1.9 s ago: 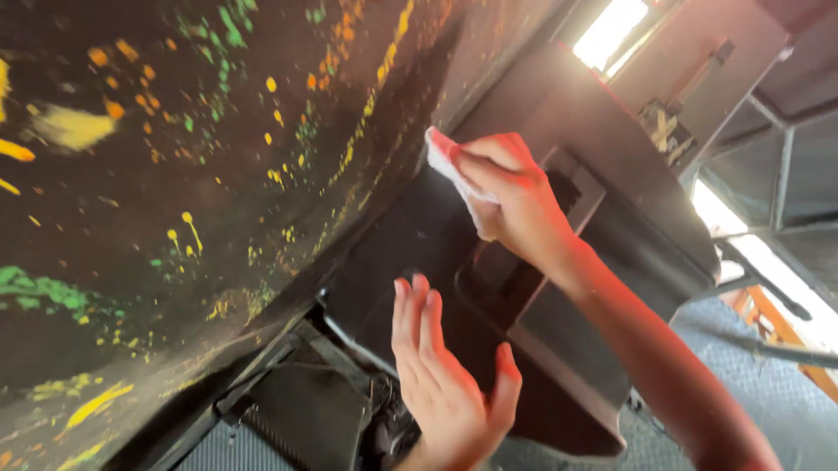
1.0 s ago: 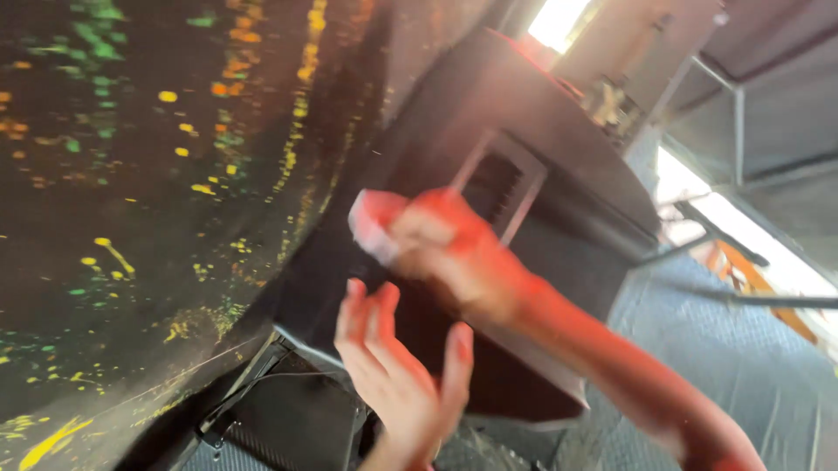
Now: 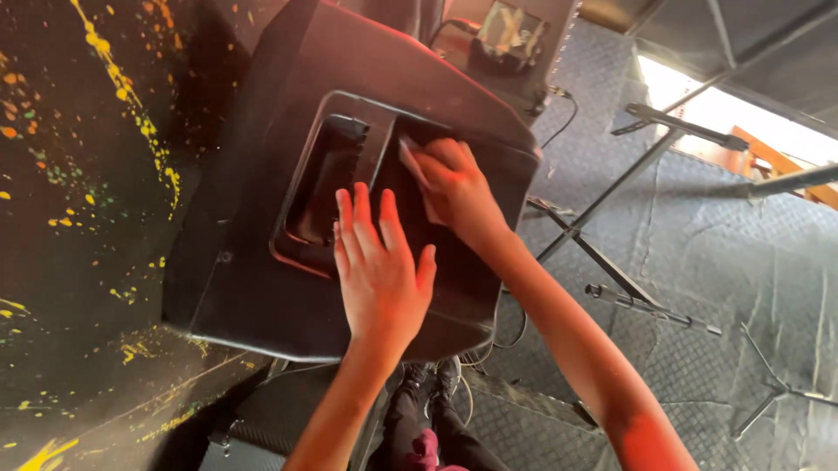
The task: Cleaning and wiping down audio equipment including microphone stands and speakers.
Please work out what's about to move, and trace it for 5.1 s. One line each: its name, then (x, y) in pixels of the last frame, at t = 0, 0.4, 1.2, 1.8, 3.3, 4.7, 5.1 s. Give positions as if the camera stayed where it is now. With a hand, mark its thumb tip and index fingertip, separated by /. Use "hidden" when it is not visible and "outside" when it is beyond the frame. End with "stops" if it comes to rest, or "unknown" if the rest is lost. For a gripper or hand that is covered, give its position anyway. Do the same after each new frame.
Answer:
small white cleaning cloth: (414, 160) (389, 158) (345, 155) (317, 217) (307, 186) (288, 179) (365, 168)
left hand: (425, 254)/(385, 194) (395, 266)/(379, 190) (384, 270)/(370, 191) (386, 267)/(371, 192) (332, 255)/(292, 220) (305, 268)/(272, 219) (315, 249)/(274, 205)
right hand: (414, 181)/(406, 169) (361, 236)/(370, 231) (367, 209)/(360, 187) (389, 244)/(362, 228) (317, 163)/(322, 150) (320, 154)/(307, 154) (407, 126)/(392, 114)

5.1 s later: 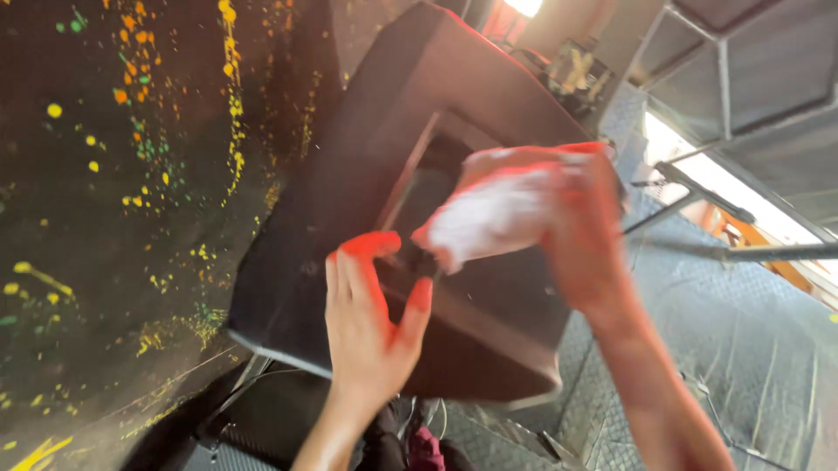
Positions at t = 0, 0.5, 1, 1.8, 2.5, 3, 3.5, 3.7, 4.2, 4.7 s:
small white cleaning cloth: (491, 216) (506, 217) (368, 232) (372, 227) (441, 209) (521, 301) (515, 335) (550, 301) (519, 340) (486, 406)
left hand: (427, 293)/(395, 240) (433, 328)/(399, 288) (413, 297)/(390, 235) (446, 266)/(402, 238) (435, 275)/(391, 230) (431, 282)/(405, 237) (488, 353)/(498, 333) (500, 392)/(506, 379) (509, 375)/(518, 350) (457, 394)/(447, 366)
right hand: (555, 185)/(534, 168) (529, 209)/(536, 180) (393, 262)/(417, 250) (384, 258)/(390, 244) (441, 271)/(427, 249) (558, 324)/(524, 309) (540, 346)/(534, 347) (575, 295)/(567, 285) (531, 348)/(535, 356) (490, 418)/(488, 418)

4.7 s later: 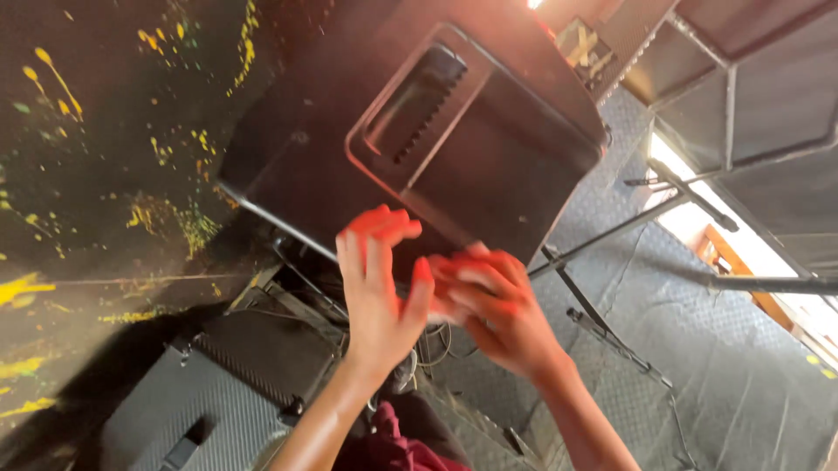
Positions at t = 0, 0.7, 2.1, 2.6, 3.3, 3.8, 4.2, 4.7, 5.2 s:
small white cleaning cloth: (452, 288) (496, 333) (399, 470) (326, 403) (421, 316) (369, 269) (348, 259) (315, 224) (347, 210)
left hand: (426, 261)/(421, 225) (356, 316)/(355, 301) outside (304, 430)/(310, 403) (292, 268)/(288, 251) (258, 260)/(268, 250) (306, 299)/(311, 276) (333, 286)/(338, 265) (329, 281)/(319, 253)
right hand: (454, 298)/(452, 299) (503, 353)/(487, 334) outside (325, 432)/(329, 398) (389, 291)/(393, 296) (380, 293)/(369, 293) (374, 264)/(338, 257) (334, 204)/(305, 216) (363, 240)/(363, 215)

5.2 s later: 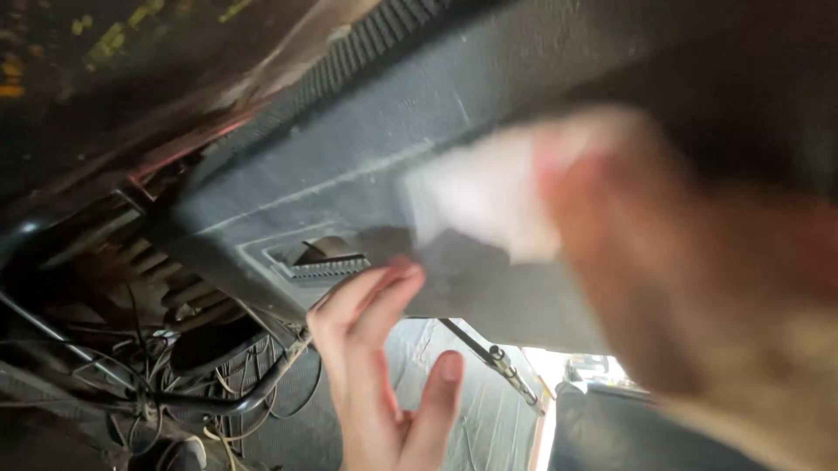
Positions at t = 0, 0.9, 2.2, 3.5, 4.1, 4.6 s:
small white cleaning cloth: (498, 190) (417, 134) (528, 318) (238, 265) (239, 228) (240, 203)
left hand: (459, 356)/(421, 281) (418, 362)/(398, 310) (447, 342)/(423, 275) (302, 332)/(270, 275) (266, 352)/(236, 276) (253, 338)/(222, 278)
right hand: (571, 259)/(567, 206) (513, 224)/(484, 159) (580, 319)/(540, 300) (289, 314)/(268, 261) (290, 252)/(262, 220) (285, 227)/(263, 198)

